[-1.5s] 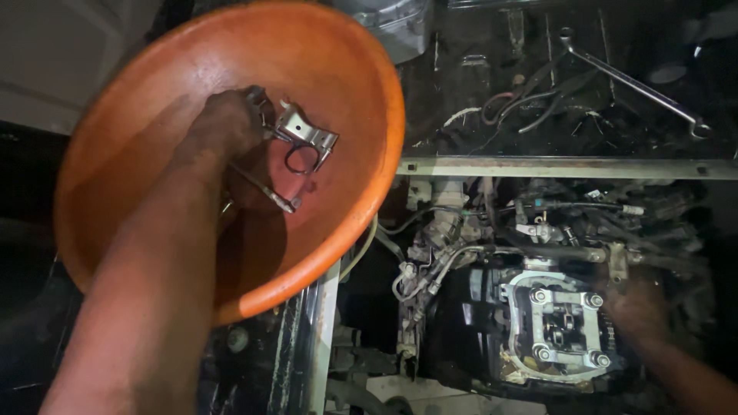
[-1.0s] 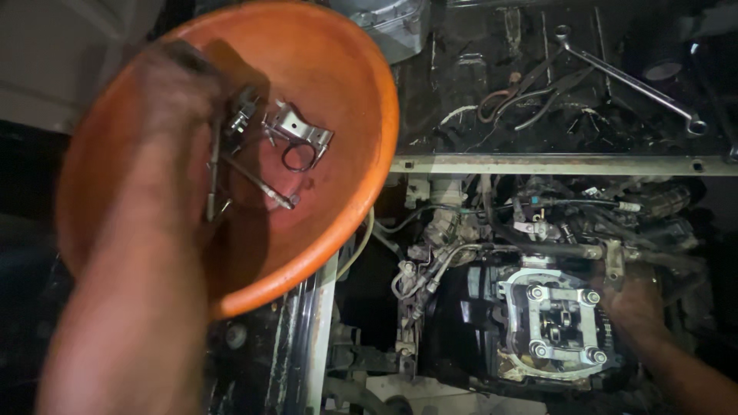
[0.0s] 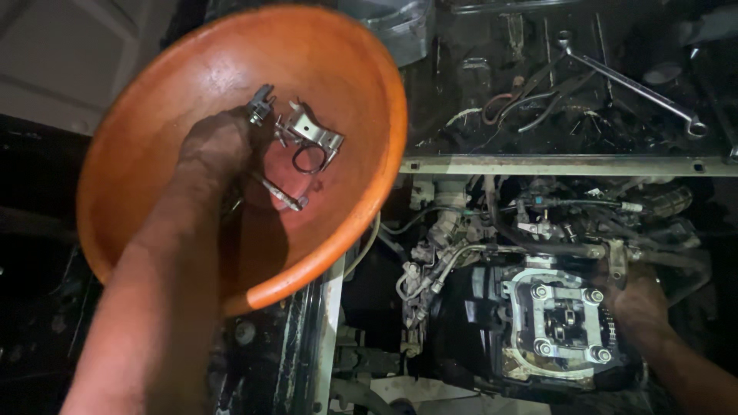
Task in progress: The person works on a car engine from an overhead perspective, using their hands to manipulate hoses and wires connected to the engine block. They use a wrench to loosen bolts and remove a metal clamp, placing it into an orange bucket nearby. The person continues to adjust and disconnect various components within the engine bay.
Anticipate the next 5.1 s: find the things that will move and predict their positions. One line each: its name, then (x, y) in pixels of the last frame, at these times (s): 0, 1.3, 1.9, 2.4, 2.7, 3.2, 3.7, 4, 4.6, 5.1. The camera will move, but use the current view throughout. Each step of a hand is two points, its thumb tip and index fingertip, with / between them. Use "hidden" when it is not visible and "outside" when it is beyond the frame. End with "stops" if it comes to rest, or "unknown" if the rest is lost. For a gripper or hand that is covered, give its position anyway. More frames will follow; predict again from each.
left hand: (247, 131)/(243, 126) (293, 121)/(291, 118) (478, 248)/(486, 234) (477, 241)/(481, 236) (488, 244)/(487, 239) (479, 244)/(482, 240) (486, 240)/(483, 235) (491, 243)/(490, 238) (489, 240)/(485, 235) (481, 242)/(477, 234)
right hand: (606, 281)/(625, 264) (600, 293)/(599, 292) (592, 294)/(595, 290) (600, 304)/(596, 298) (636, 310)/(631, 318) (614, 316)/(616, 324) (595, 307)/(598, 312) (600, 310)/(601, 313) (599, 303)/(598, 305) (602, 315)/(610, 316)

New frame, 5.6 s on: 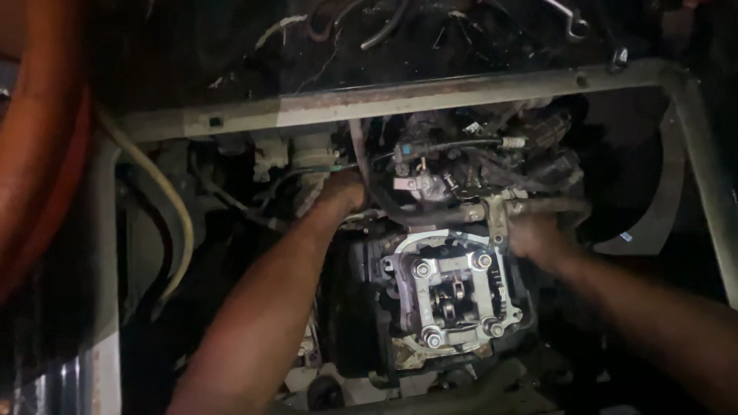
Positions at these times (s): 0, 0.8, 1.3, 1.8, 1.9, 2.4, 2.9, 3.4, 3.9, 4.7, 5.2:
right hand: (512, 242)/(518, 246) (494, 225)/(499, 234) (474, 223)/(479, 226) (482, 231)/(483, 229) (476, 234)/(479, 234) (474, 225)/(476, 224) (480, 231)/(485, 234) (480, 233)/(481, 233) (481, 241)/(487, 241) stops

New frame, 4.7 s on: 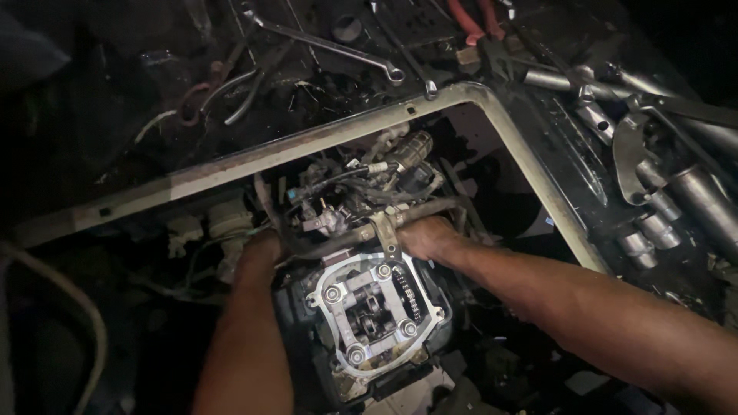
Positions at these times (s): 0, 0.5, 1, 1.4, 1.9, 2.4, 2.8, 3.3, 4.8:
short steel ring spanner: (402, 47) (402, 47) (402, 47) (402, 47) (402, 47) (402, 47) (402, 47) (402, 47) (324, 133)
left hand: (291, 245)/(285, 242) (287, 246)/(282, 243) (289, 246)/(284, 243) (291, 245)/(287, 242) (288, 245)/(285, 242) (286, 248)/(282, 244) (289, 240)/(285, 236) (287, 243)/(284, 237) (326, 216)/(321, 188)
right hand: (407, 247)/(411, 247) (406, 246)/(410, 246) (410, 244)/(412, 241) (414, 247)/(420, 247) (414, 245)/(418, 244) (422, 245)/(427, 246) (416, 246)/(423, 246) (413, 252)/(418, 252) (401, 246)/(396, 240)

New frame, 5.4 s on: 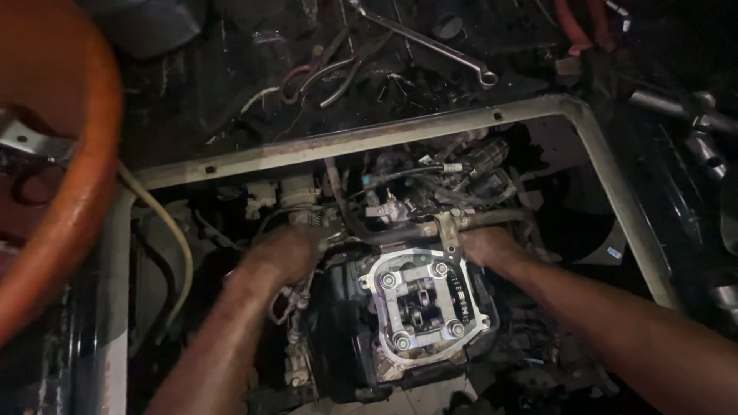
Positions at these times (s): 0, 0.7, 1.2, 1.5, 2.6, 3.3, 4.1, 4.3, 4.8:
short steel ring spanner: (331, 240) hidden hidden hidden (328, 271) (363, 184) (357, 190) (362, 196) hidden
left hand: (314, 243)/(337, 224) (364, 231)/(360, 211) (359, 226)/(355, 219) (351, 228)/(348, 222) (295, 235)/(307, 222) (348, 231)/(348, 231) (358, 218)/(356, 214) (361, 218)/(362, 214) (363, 232)/(359, 217)
right hand: (461, 248)/(462, 244) (456, 229)/(456, 240) (454, 236)/(454, 239) (454, 241)/(455, 238) (476, 277)/(476, 257) (357, 204)/(354, 181) (353, 208)/(355, 189) (357, 208)/(358, 186) (322, 209)/(324, 193)

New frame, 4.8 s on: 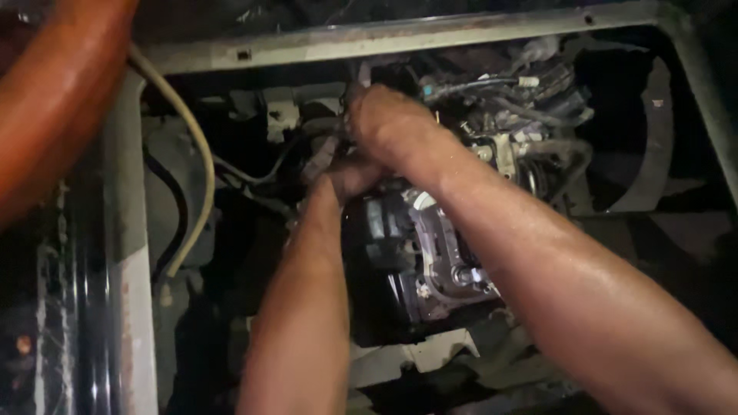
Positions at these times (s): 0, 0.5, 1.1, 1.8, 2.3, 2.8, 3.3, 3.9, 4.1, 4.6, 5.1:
short steel ring spanner: hidden hidden hidden (380, 99) (374, 88) (365, 88) (378, 108) (391, 130) (395, 136) (367, 194) hidden
left hand: (394, 169)/(386, 154) (382, 167)/(375, 149) (375, 167)/(374, 167) (370, 169)/(371, 170) (368, 171)/(369, 171) (371, 166)/(380, 164) (378, 165)/(381, 155) (343, 185)/(329, 167) (347, 180)/(342, 171) (372, 179)/(378, 161) (369, 146)/(380, 143)
right hand: (362, 127)/(362, 110) (352, 131)/(350, 122) (397, 138)/(407, 133) (389, 137)/(399, 136) (391, 128)/(401, 125) (385, 136)/(391, 129) (381, 143)/(383, 135) (329, 144)/(335, 134) (325, 165)/(326, 156) (464, 183)/(461, 178) (398, 154)/(397, 147)

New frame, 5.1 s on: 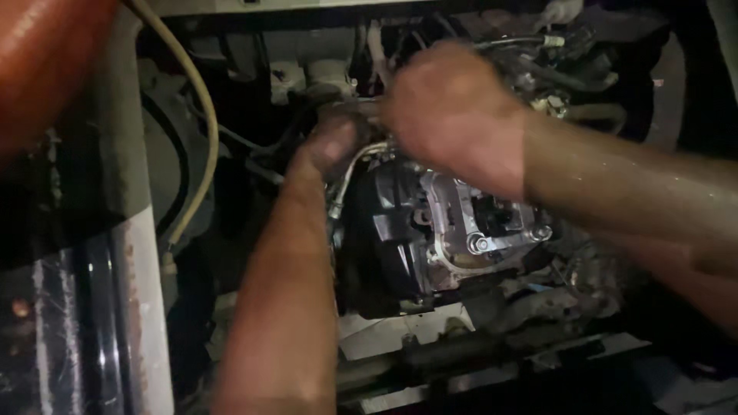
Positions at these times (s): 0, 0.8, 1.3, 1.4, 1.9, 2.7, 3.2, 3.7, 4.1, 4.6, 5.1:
short steel ring spanner: hidden hidden hidden hidden hidden (385, 97) (398, 86) hidden hidden hidden hidden
left hand: (378, 123)/(390, 120) (388, 131)/(384, 121) (382, 132)/(377, 129) (386, 134)/(378, 127) (357, 200)/(336, 164) (388, 123)/(378, 118) (384, 127)/(378, 130) (380, 144)/(379, 132) (390, 137)/(386, 116) (363, 210)/(349, 180) (353, 208)/(350, 163)
right hand: (415, 126)/(413, 119) (391, 123)/(398, 115) (388, 130)/(395, 122) (385, 130)/(384, 118) (327, 158)/(326, 159) (392, 103)/(394, 72) (402, 101)/(406, 62) (389, 120)/(393, 80) (374, 124)/(369, 92) (323, 162)/(327, 162) (397, 112)/(387, 68)

